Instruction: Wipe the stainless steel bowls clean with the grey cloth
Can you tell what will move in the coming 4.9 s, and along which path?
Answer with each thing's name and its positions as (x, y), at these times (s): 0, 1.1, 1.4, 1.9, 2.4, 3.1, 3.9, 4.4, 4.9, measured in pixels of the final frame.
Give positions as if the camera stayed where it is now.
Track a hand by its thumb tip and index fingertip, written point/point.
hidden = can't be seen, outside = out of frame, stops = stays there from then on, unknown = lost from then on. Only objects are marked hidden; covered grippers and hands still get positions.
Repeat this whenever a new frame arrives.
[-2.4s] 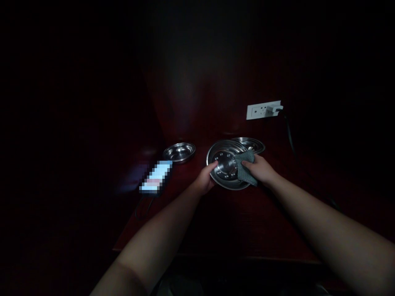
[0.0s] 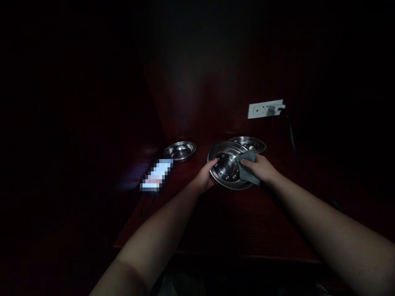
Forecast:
stainless steel bowl: (231, 165) (234, 169) (233, 169) (235, 171) (237, 167) (233, 167) (231, 168) (232, 169) (236, 174)

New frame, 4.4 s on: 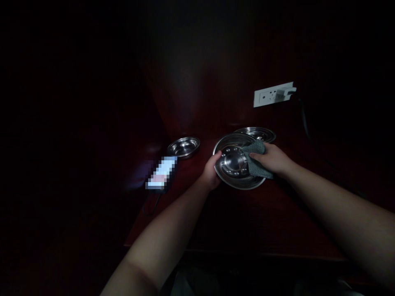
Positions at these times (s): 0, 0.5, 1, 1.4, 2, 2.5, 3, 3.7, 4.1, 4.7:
stainless steel bowl: (239, 162) (244, 167) (244, 167) (244, 167) (245, 167) (245, 168) (247, 173) (239, 158) (244, 164) (243, 158)
left hand: (221, 151)/(233, 152) (224, 153)/(237, 155) (222, 152)/(237, 154) (223, 153)/(237, 155) (223, 152)/(238, 155) (223, 152)/(237, 154) (220, 152)/(239, 159) (223, 153)/(232, 151) stops

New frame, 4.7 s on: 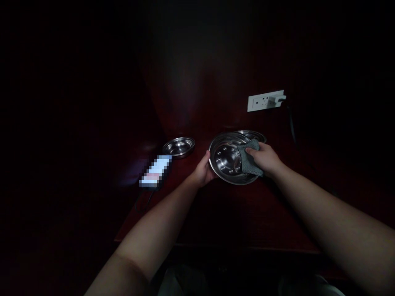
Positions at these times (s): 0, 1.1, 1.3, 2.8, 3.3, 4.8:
stainless steel bowl: (235, 159) (235, 165) (236, 167) (234, 160) (237, 170) (241, 155)
grey cloth: (250, 158) (250, 162) (251, 163) (248, 160) (252, 166) (254, 157)
left hand: (210, 150)/(225, 152) (215, 155)/(226, 157) (214, 154)/(227, 158) (214, 152)/(228, 155) (209, 154)/(228, 162) (219, 154)/(232, 154)
right hand: (245, 150)/(245, 148) (244, 153)/(242, 152) (243, 154)/(241, 152) (244, 152)/(243, 151) (242, 158)/(239, 155) (251, 147)/(251, 146)

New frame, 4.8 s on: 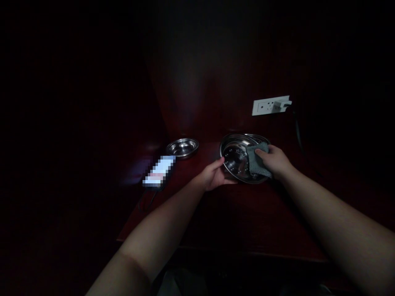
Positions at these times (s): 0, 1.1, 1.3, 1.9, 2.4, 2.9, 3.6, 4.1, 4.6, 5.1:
stainless steel bowl: (245, 159) (234, 160) stops
grey cloth: (258, 160) (249, 166) stops
left hand: (224, 157)/(237, 157) (219, 156)/(229, 155) (219, 156)/(229, 155) (219, 156)/(229, 155) (219, 157)/(229, 156) (219, 158)/(229, 156) (221, 160)/(231, 159) stops
right hand: (255, 151)/(256, 150) (247, 157)/(246, 156) stops

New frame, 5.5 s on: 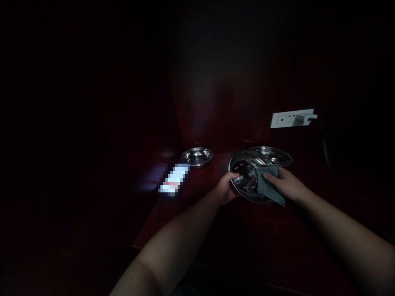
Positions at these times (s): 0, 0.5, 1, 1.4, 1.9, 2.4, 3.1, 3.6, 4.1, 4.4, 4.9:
stainless steel bowl: (253, 176) (253, 176) (253, 177) (253, 176) (253, 177) (255, 179) (255, 181) (256, 182) (257, 182) (257, 181) (263, 181)
grey cloth: (268, 183) (268, 184) (269, 183) (269, 184) (269, 184) (270, 184) (271, 183) (271, 183) (273, 183) (272, 181) (286, 169)
right hand: (263, 173)/(263, 172) (263, 174)/(262, 172) (263, 174)/(263, 172) (264, 175)/(263, 172) (264, 176)/(264, 172) (266, 176)/(265, 171) (267, 174)/(265, 170) (267, 174)/(265, 168) (267, 174)/(266, 169) (268, 171)/(270, 169) (290, 163)/(292, 156)

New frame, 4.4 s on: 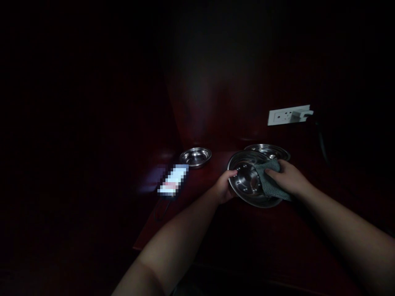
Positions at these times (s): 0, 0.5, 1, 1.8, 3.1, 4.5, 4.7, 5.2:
stainless steel bowl: (255, 179) (260, 179) (259, 179) (260, 179) (262, 184) (253, 166) (253, 168) (249, 175)
grey cloth: (270, 178) (283, 166) (298, 152) (253, 188) (250, 173) (278, 155) (281, 152) (291, 151)
left hand: (235, 172)/(246, 174) (236, 174)/(244, 174) (239, 173)/(247, 173) (243, 174)/(247, 172) (240, 170)/(249, 172) (224, 162)/(233, 163) (223, 161)/(234, 162) (220, 160)/(227, 163)
right hand: (266, 169)/(267, 166) (287, 160)/(288, 153) (303, 154)/(316, 141) (253, 194)/(250, 189) (249, 185)/(241, 177) (273, 161)/(269, 167) (278, 156)/(269, 163) (282, 154)/(285, 156)

